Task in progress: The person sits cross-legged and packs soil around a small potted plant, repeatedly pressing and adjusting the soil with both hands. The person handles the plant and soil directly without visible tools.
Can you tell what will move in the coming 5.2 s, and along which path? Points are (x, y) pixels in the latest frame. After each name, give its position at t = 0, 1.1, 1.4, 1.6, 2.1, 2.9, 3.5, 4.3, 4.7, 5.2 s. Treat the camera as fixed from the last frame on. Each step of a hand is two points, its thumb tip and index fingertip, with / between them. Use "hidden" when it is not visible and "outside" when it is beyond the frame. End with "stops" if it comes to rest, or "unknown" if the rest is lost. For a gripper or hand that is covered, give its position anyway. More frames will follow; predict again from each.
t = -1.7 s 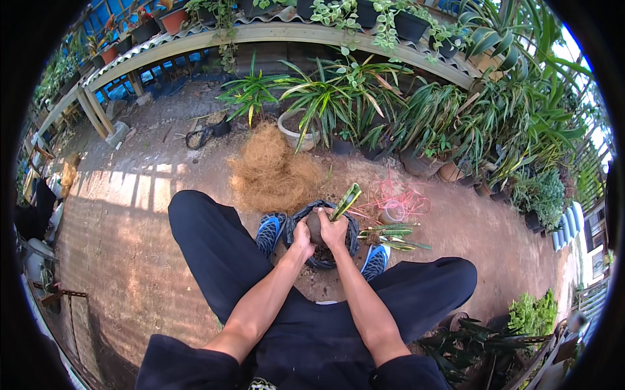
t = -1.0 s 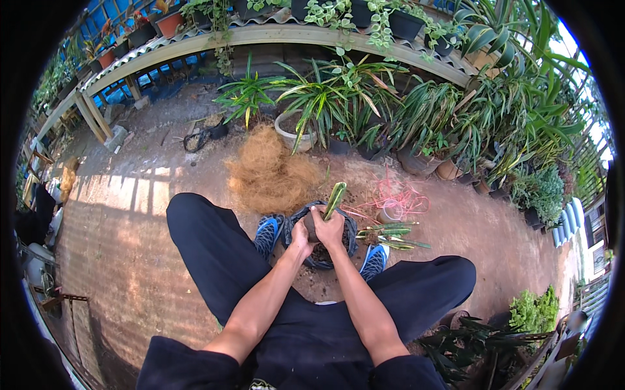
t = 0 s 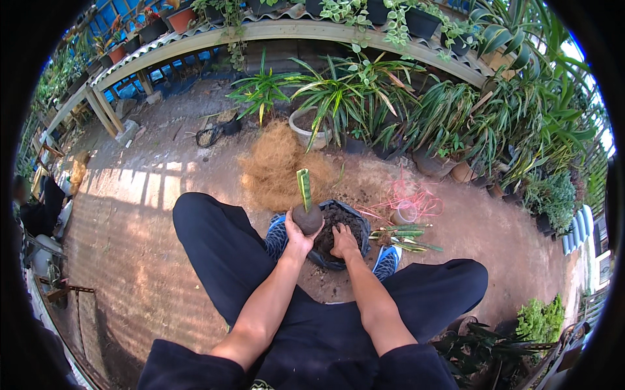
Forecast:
left hand: (290, 208)/(305, 205) (299, 212)/(318, 207) (294, 214)/(317, 208) (294, 214)/(317, 209) (292, 215)/(316, 210) (299, 210)/(316, 206) (295, 210)/(314, 204) stops
right hand: (335, 251)/(334, 226) (348, 222)/(346, 220) (344, 223)/(340, 222) (346, 220)/(341, 219) (344, 222)/(342, 217) (344, 221)/(340, 222) (340, 226)/(338, 219) (342, 226)/(344, 216) (339, 229)/(342, 212) (347, 222)/(347, 217)

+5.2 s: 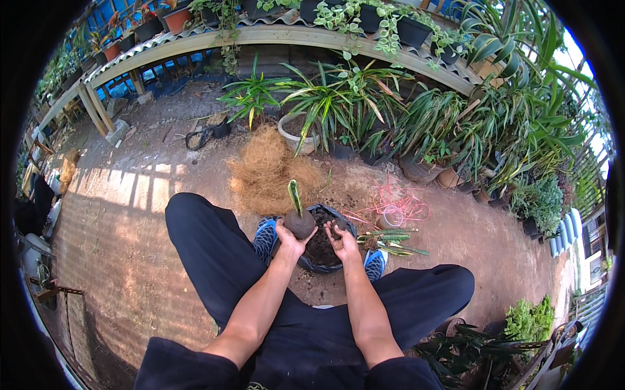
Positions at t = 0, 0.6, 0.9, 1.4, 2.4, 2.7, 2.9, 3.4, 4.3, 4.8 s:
small clump of dark soil: (338, 227) (342, 223) (338, 221) (332, 224) (329, 222) (315, 220) (310, 219) hidden hidden hidden
right hand: (334, 226)/(334, 222) (332, 224)/(333, 219) (331, 226)/(331, 218) (332, 222)/(329, 215) (327, 217)/(326, 214) (313, 226)/(314, 215) (308, 228)/(309, 208) (303, 232)/(309, 209) (295, 226)/(320, 205) (300, 221)/(316, 201)

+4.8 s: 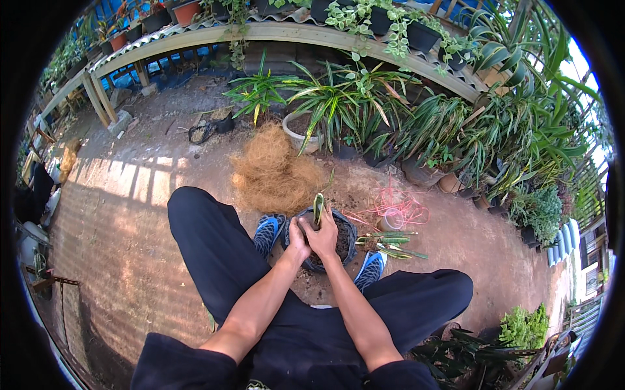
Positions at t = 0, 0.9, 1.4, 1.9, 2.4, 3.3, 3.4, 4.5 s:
left hand: (297, 216)/(312, 212) (290, 210)/(306, 208) (287, 209)/(308, 213) (293, 210)/(309, 209) (306, 214)/(317, 214) (289, 215)/(313, 214) (288, 215)/(313, 213) (283, 206)/(315, 211)
right hand: (302, 220)/(319, 201) (304, 215)/(322, 209) (297, 230)/(307, 210) (301, 221)/(309, 207) (303, 225)/(309, 215) (306, 224)/(312, 213) (305, 224)/(312, 213) (305, 232)/(318, 206)

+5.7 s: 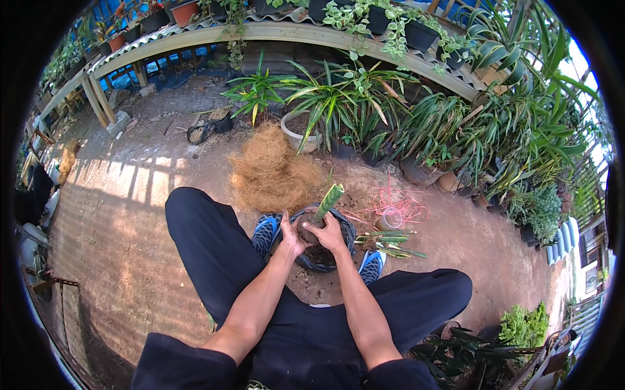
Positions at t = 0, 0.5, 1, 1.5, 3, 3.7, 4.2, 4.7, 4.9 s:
soil ball with snake plant cutting: (311, 226) (313, 228) (308, 230) (308, 229) (304, 226) (308, 219) (317, 216) stops
left hand: (282, 208)/(310, 212) (285, 210)/(310, 212) (286, 212)/(310, 212) (288, 211)/(312, 214) (284, 212)/(307, 216) (284, 208)/(307, 209) (304, 207)/(313, 208) stops
right hand: (302, 226)/(309, 210) (310, 216)/(311, 210) (301, 227)/(302, 212) (303, 232)/(303, 214) (301, 242)/(303, 209) (298, 230)/(310, 205) (307, 233)/(317, 205) (310, 222)/(322, 204) (310, 220)/(322, 204)

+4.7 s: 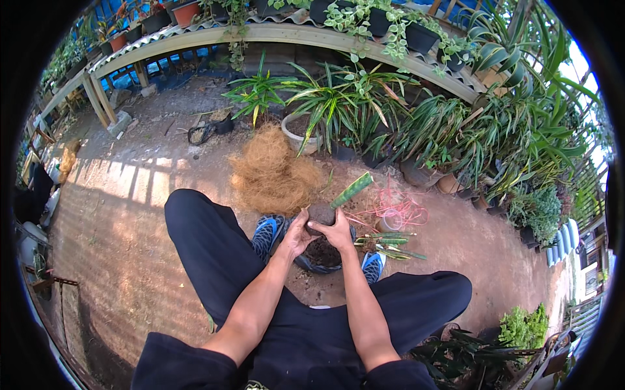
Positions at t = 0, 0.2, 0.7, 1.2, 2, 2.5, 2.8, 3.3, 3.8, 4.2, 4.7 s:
soil ball with snake plant cutting: (321, 215) (320, 216) (314, 222) (315, 221) (315, 224) (314, 226) stops
left hand: (305, 209)/(314, 207) (304, 209)/(314, 207) (300, 210)/(310, 210) (300, 209)/(313, 208) (303, 213)/(309, 209) (306, 216)/(308, 211) (305, 215)/(308, 211) (297, 217)/(309, 214) stops
right hand: (310, 224)/(323, 205) (310, 222)/(322, 206) (307, 225)/(317, 205) (314, 217)/(319, 205) (307, 222)/(316, 208) (308, 220)/(312, 208) (315, 215)/(313, 209) (304, 223)/(306, 215) (317, 209)/(318, 213) (304, 217)/(310, 211) (305, 214)/(311, 211)

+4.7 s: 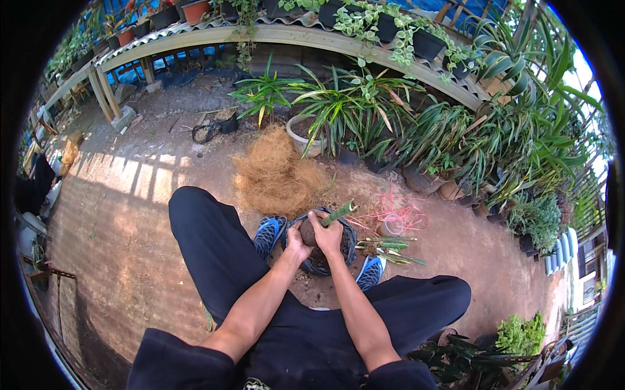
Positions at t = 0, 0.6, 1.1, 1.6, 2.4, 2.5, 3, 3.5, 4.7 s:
soil ball with snake plant cutting: (313, 230) (313, 237) (325, 230) (326, 227) (319, 226) (319, 226) (323, 222) (319, 221) (318, 226)
left hand: (300, 221)/(311, 217) (304, 225)/(314, 222) (316, 217)/(326, 218) (318, 220)/(326, 218) (310, 215)/(318, 214) (310, 215)/(318, 214) (310, 216)/(321, 213) (303, 210)/(319, 213) (299, 215)/(316, 216)
right hand: (308, 216)/(313, 213) (309, 224)/(308, 221) (332, 209)/(327, 212) (328, 210)/(327, 211) (320, 220)/(324, 206) (318, 221)/(323, 207) (318, 221)/(327, 206) (310, 235)/(324, 207) (312, 219)/(320, 211)

